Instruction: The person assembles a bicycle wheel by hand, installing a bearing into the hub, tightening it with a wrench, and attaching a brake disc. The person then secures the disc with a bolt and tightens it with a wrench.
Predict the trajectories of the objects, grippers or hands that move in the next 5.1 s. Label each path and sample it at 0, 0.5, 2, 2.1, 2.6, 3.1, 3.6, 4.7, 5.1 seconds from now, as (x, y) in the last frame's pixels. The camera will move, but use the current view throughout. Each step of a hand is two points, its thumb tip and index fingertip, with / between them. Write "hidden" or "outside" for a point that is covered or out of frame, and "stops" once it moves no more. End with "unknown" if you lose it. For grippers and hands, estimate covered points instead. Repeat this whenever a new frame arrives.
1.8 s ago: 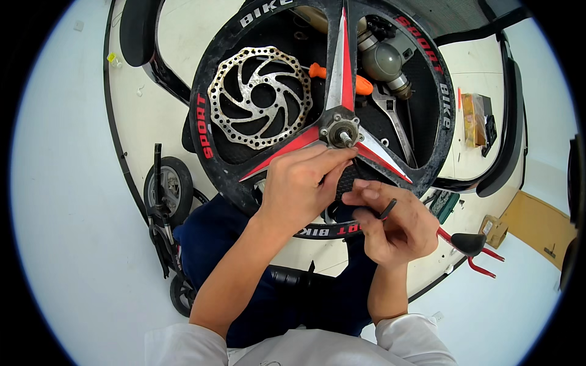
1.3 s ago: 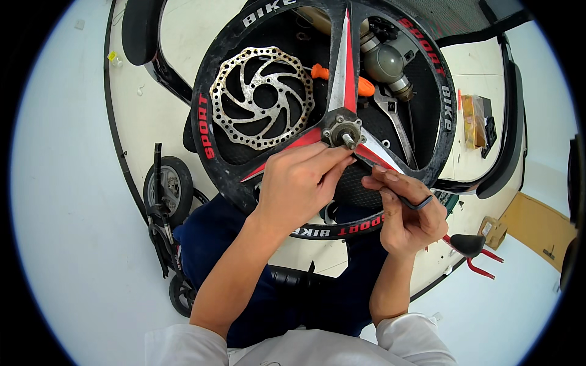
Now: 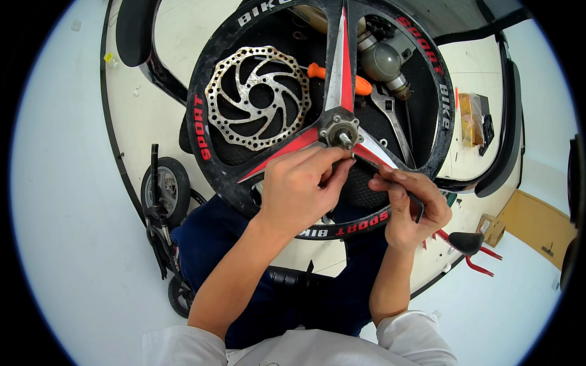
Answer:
black L-shaped hex key: (388, 181) (386, 188) (390, 184) (388, 192) (391, 191) (382, 195) (382, 194) (375, 202) (372, 185)
right hand: (385, 183)/(395, 171) (373, 191)/(384, 182) (374, 186)/(387, 177) (367, 188)/(384, 180) (365, 189)/(386, 182) (360, 194)/(382, 187) (359, 191)/(382, 184) (346, 192)/(375, 193) (360, 180)/(365, 166)

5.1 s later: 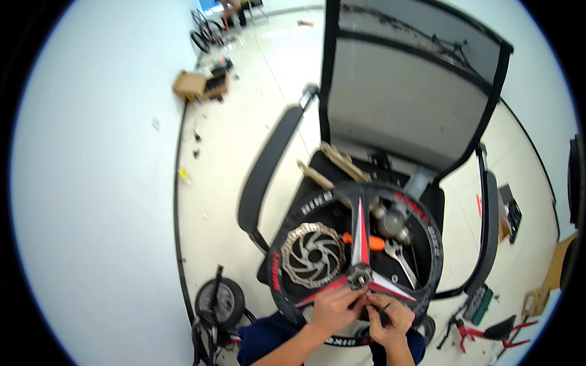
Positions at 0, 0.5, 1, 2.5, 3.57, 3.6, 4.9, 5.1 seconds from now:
black L-shaped hex key: (378, 307) (372, 298) (369, 302) (377, 312) (373, 311) (376, 313) (366, 318) (365, 316)
left hand: (363, 298)/(366, 289) (361, 295)/(361, 285) (359, 296)/(361, 286) (361, 300)/(369, 290) (358, 303)/(365, 293) (358, 304)/(368, 292) (353, 305)/(361, 294) (352, 306)/(362, 294)
right hand: (371, 305)/(372, 297) (366, 299)/(374, 297) (367, 299)/(366, 292) (382, 314)/(377, 303) (365, 314)/(369, 301) (366, 314)/(368, 300) (360, 321)/(364, 303) (365, 327)/(364, 310)

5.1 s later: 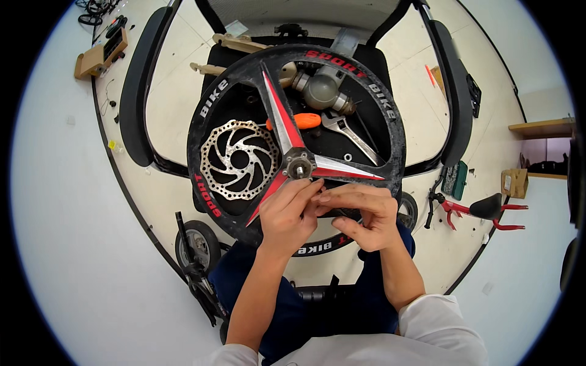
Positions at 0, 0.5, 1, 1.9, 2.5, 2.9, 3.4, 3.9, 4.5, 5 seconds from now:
black L-shaped hex key: (328, 209) (325, 192) (326, 199) (345, 180) (331, 195) (340, 184) (337, 190) (340, 195) (375, 144) (376, 147)
left hand: (311, 198)/(318, 181) (300, 192)/(301, 183) (296, 190)/(305, 181) (329, 179)/(331, 173) (318, 183)/(323, 172) (321, 186)/(331, 176) (325, 189)/(331, 174) (312, 189)/(318, 177) (304, 196)/(295, 185) (307, 190)/(302, 185)
right hand: (333, 224)/(322, 201) (322, 200)/(324, 193) (324, 202)/(314, 188) (352, 184)/(369, 189) (336, 220)/(320, 191) (361, 208)/(341, 193) (343, 217)/(350, 204) (338, 205)/(332, 194) (381, 145)/(382, 148) (377, 150)/(378, 152)

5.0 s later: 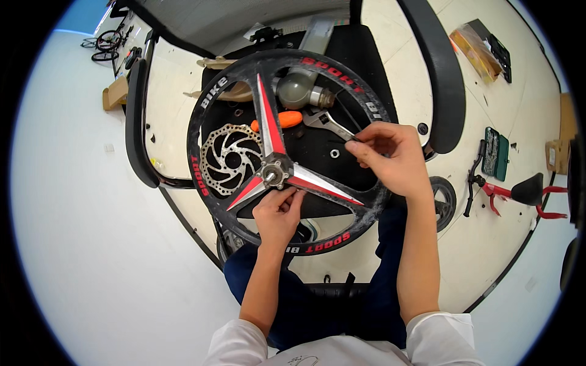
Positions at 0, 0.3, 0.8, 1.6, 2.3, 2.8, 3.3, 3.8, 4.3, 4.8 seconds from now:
black L-shaped hex key: (348, 142) (336, 148) (331, 152) (338, 163) (326, 169) (324, 171) (322, 165) (316, 170) (308, 188) (308, 187)
left hand: (299, 192)/(294, 188) (295, 200)/(287, 193) (299, 178)/(289, 168) (301, 176)/(295, 166) (300, 177)/(295, 167) (296, 181)/(294, 169) (299, 178)/(294, 167) (298, 178)/(293, 166) (297, 184)/(294, 165) (293, 186)/(291, 166)
right hand: (347, 146)/(354, 146) (349, 143)/(354, 146) (336, 148)/(341, 150) (348, 159)/(352, 160) (346, 157)/(353, 160) (346, 162)/(353, 157) (346, 156)/(354, 157) (337, 164)/(343, 160) (295, 197)/(295, 184) (297, 189)/(292, 179)

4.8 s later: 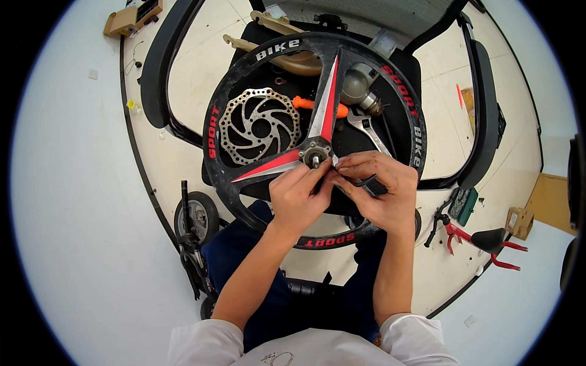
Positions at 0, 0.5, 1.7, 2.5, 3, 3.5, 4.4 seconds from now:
black L-shaped hex key: (358, 182) (343, 183) (306, 185) (305, 184) (304, 185) (310, 185) (340, 192)
left hand: (320, 176)/(331, 156) (324, 178)/(333, 161) (309, 167)/(304, 171) (316, 163)/(313, 161) (304, 165)/(304, 156) (303, 164)/(305, 154) (320, 180)/(328, 167)
right hand: (342, 180)/(346, 170) (332, 185)/(335, 174) (316, 184)/(321, 171) (309, 174)/(318, 163) (312, 189)/(314, 171) (314, 192)/(314, 174) (339, 186)/(337, 169)

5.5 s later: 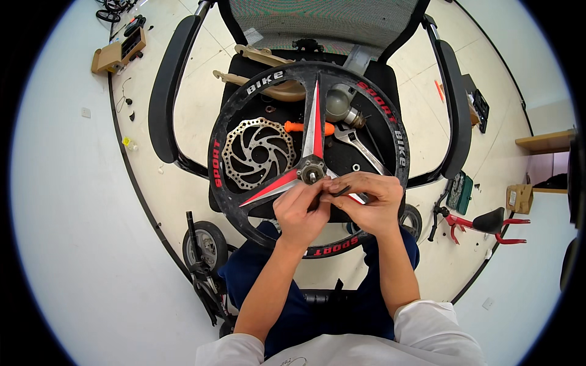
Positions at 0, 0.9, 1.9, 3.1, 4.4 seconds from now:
black and red three-spoke bicycle wheel: (311, 165) (313, 165) (311, 164) (305, 178) (320, 156)
black L-shaped hex key: (340, 191) (339, 185) (336, 203) hidden hidden
left hand: (319, 192)/(326, 178) (330, 185)/(332, 178) (327, 192)/(331, 180) (304, 195)/(295, 180) (335, 164)/(306, 139)
right hand: (331, 198)/(332, 186) (345, 193)/(336, 170) (337, 213)/(343, 210) (322, 183)/(321, 171) (354, 158)/(354, 152)

